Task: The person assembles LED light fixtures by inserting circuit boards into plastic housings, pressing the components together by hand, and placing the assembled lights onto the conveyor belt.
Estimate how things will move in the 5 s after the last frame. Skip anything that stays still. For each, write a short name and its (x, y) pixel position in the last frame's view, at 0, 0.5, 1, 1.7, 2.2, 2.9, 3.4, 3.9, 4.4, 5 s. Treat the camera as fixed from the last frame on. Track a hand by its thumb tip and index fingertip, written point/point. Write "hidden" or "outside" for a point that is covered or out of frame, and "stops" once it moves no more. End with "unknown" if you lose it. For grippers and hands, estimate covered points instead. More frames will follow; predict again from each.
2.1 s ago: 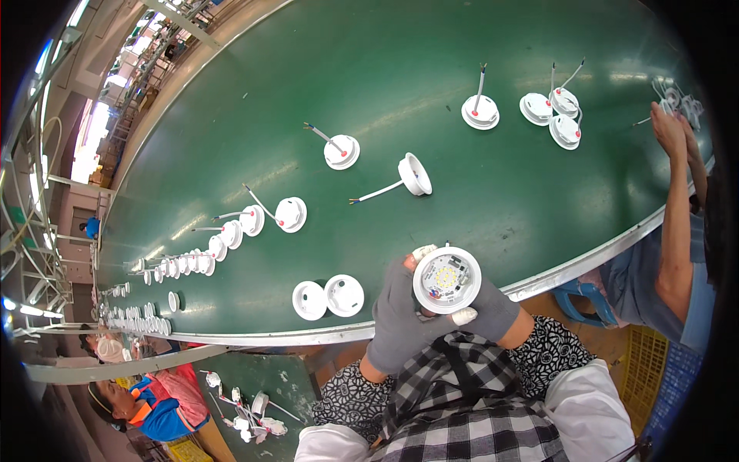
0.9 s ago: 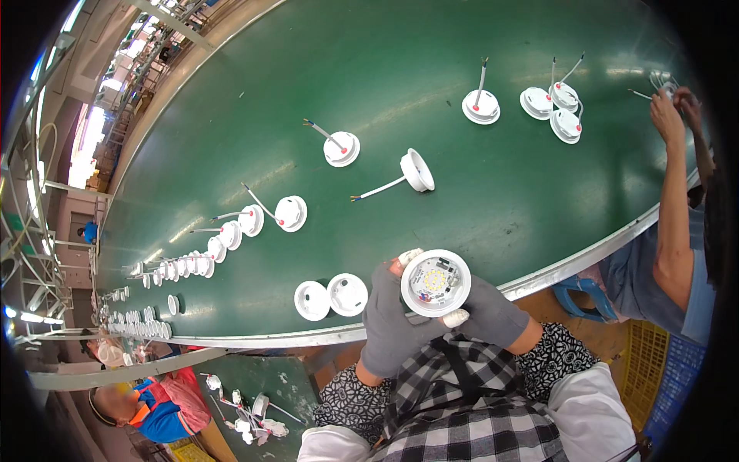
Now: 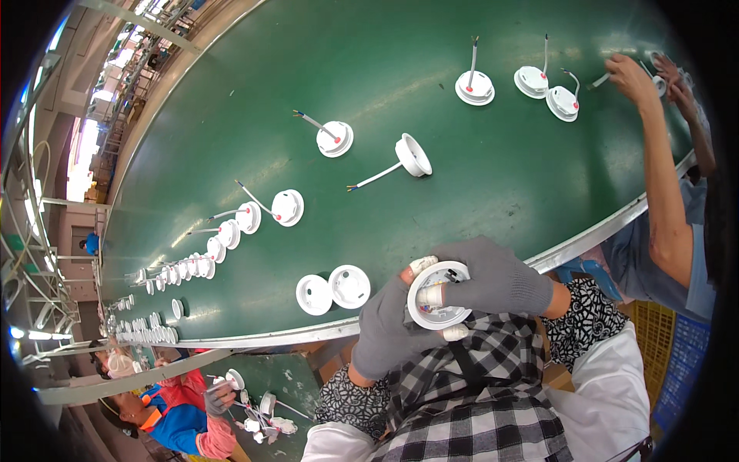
white round LED light with wire: (440, 295) (437, 291) (435, 296) (468, 133) (444, 117) stops
white round LED light with wire: (412, 155) (412, 155) (412, 155) (412, 155) (398, 163) (391, 165) stops
white round LED light with wire: (288, 207) (288, 207) (288, 207) (288, 207) (290, 207) (290, 309) (320, 319) (330, 302) (336, 320) (348, 332)
left hand: (466, 332)/(426, 264) (456, 330)/(420, 260) (450, 333)/(420, 267) (362, 252)/(340, 217) (277, 205)/(263, 197) (280, 296)/(304, 275) (302, 298)/(335, 280) (322, 323)/(321, 294) (384, 340)/(315, 289) (389, 357)/(335, 297)
right hand: (430, 294)/(416, 272) (441, 287)/(425, 268) (456, 294)/(440, 274) (484, 147)/(470, 132) (402, 169)/(389, 160) (404, 152)/(394, 129) (354, 275)/(347, 254) (343, 304)/(343, 283) (349, 327)/(341, 303) (358, 331)/(355, 313)

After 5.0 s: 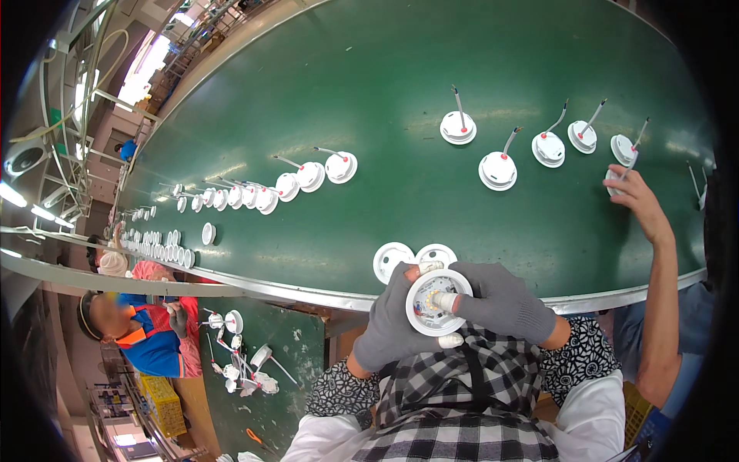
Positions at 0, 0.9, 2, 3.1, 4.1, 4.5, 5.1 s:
white round LED light with wire: (439, 303) (606, 235) (629, 205) (626, 224) (231, 323) (132, 348) (173, 319)
left hand: (457, 341)/(427, 267) (610, 276)/(592, 200) (634, 228)/(620, 180) (630, 250)/(618, 198) (267, 335)/(223, 296) (146, 333)/(128, 345) (180, 307)/(170, 318)
right hand: (449, 304)/(442, 289) (622, 217)/(603, 216) (642, 214)/(633, 202) (641, 228)/(630, 216) (404, 317)/(400, 306) (375, 319)/(377, 321) (385, 348)/(374, 330)

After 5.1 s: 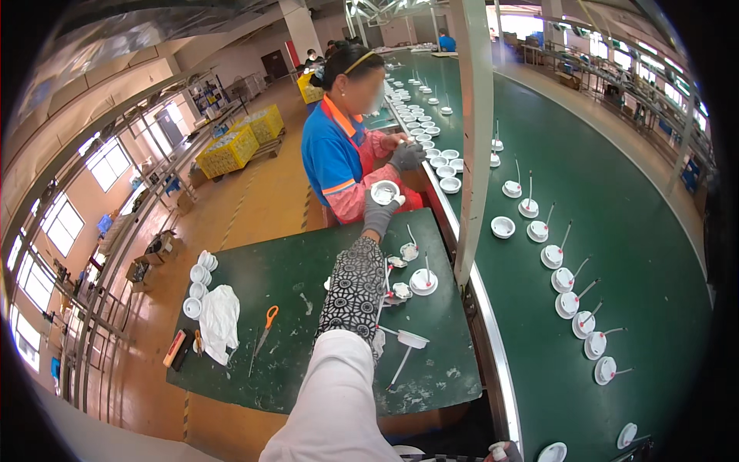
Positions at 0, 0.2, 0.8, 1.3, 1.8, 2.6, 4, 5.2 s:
white round LED light with wire: (385, 193) (401, 203) (399, 213) (397, 213) (396, 214) (393, 189) outside outside
left hand: (401, 199)/(380, 186) (416, 210)/(395, 196) (408, 216)/(395, 209) (408, 216)/(395, 208) (409, 217)/(396, 208) (406, 208)/(403, 186) outside (548, 457)/(583, 419)
right hand: outside/(495, 445) (487, 460)/(495, 445) (492, 448)/(486, 447) (497, 441)/(494, 438) (487, 448)/(486, 444) (483, 455)/(480, 450) outside outside

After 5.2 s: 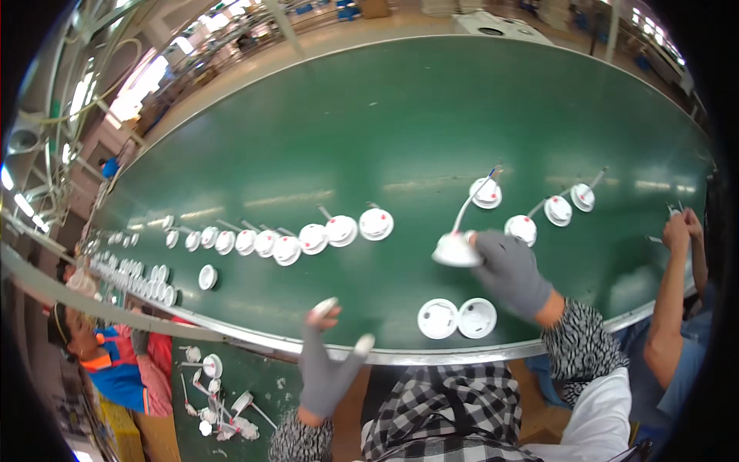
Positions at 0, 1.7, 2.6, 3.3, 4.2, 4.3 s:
white round LED light with wire: (457, 249) (457, 196) stops
white round LED light with wire: (375, 223) (401, 322) (430, 205) stops
white round LED light with wire: (341, 230) (341, 230) (333, 237) (373, 343) (378, 348) (353, 321)
white round LED light with wire: (313, 238) (313, 238) (335, 207) (360, 309) (376, 312) (385, 270)
left hand: (377, 344)/(339, 302) (371, 290)/(391, 289) (325, 216)/(327, 218) (387, 326)/(368, 296) (354, 303)/(375, 297) (324, 281)/(344, 277)
right hand: (479, 266)/(471, 246) (414, 316)/(414, 291) (450, 231)/(435, 212) (386, 321)/(381, 306) (377, 308)/(374, 300) (390, 280)/(382, 273)

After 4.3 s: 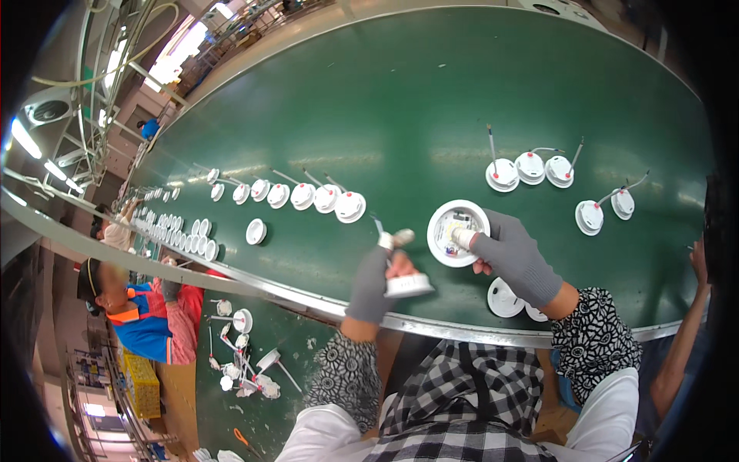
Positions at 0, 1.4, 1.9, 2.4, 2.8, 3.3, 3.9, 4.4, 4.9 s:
white round LED light with wire: (408, 285) (410, 253) (410, 253) (410, 253) (410, 253) (436, 272) (399, 297) (373, 314) (362, 308)
white round LED light with wire: (458, 232) (446, 326) (458, 279) (450, 155) (456, 171) stops
left hand: (386, 240)/(407, 237) (463, 367)/(461, 292) (450, 328)/(410, 250) (439, 149)/(437, 148) (400, 217)/(388, 216) (420, 224)/(434, 249) (378, 252)/(409, 268) (359, 268)/(387, 283) (346, 285)/(363, 283)
right hand: (464, 243)/(454, 236) (443, 323)/(435, 312) (464, 287)/(458, 273) (508, 221)/(512, 194) (509, 251)/(507, 230) (470, 273)/(462, 245) (426, 292)/(422, 288) (412, 316)/(412, 299) (372, 315)/(379, 298)

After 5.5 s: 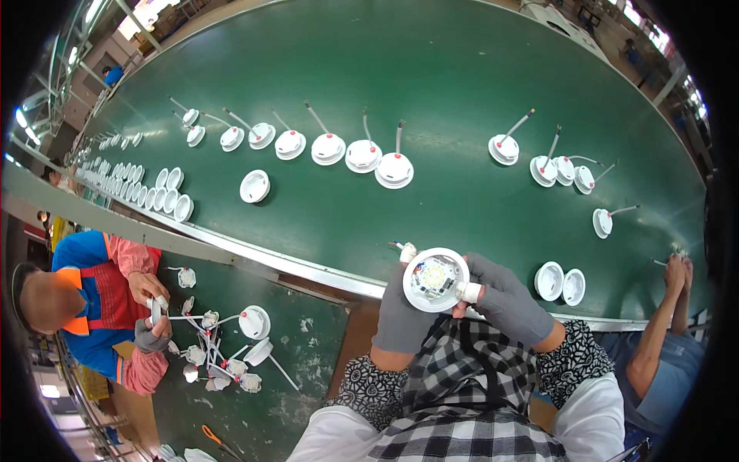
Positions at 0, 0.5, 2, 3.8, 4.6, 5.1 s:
white round LED light with wire: (436, 280) (476, 283) (507, 290) (504, 168) (489, 141) (489, 141)
white round LED light with wire: (394, 170) (394, 170) (394, 170) (394, 170) (419, 189) (428, 287)
white round LED light with wire: (363, 156) (363, 156) (363, 156) (363, 156) (419, 149) (457, 241)
left hand: (416, 261)/(437, 256) (473, 285)/(462, 262) (459, 309)/(423, 262) (487, 165)/(485, 163) (395, 153)/(405, 146) (462, 254)/(455, 236)
right hand: (463, 286)/(447, 273) (501, 293)/(482, 281) (510, 289)/(497, 282) (538, 245)/(555, 211) (510, 284)/(514, 261) (506, 251)/(498, 234)

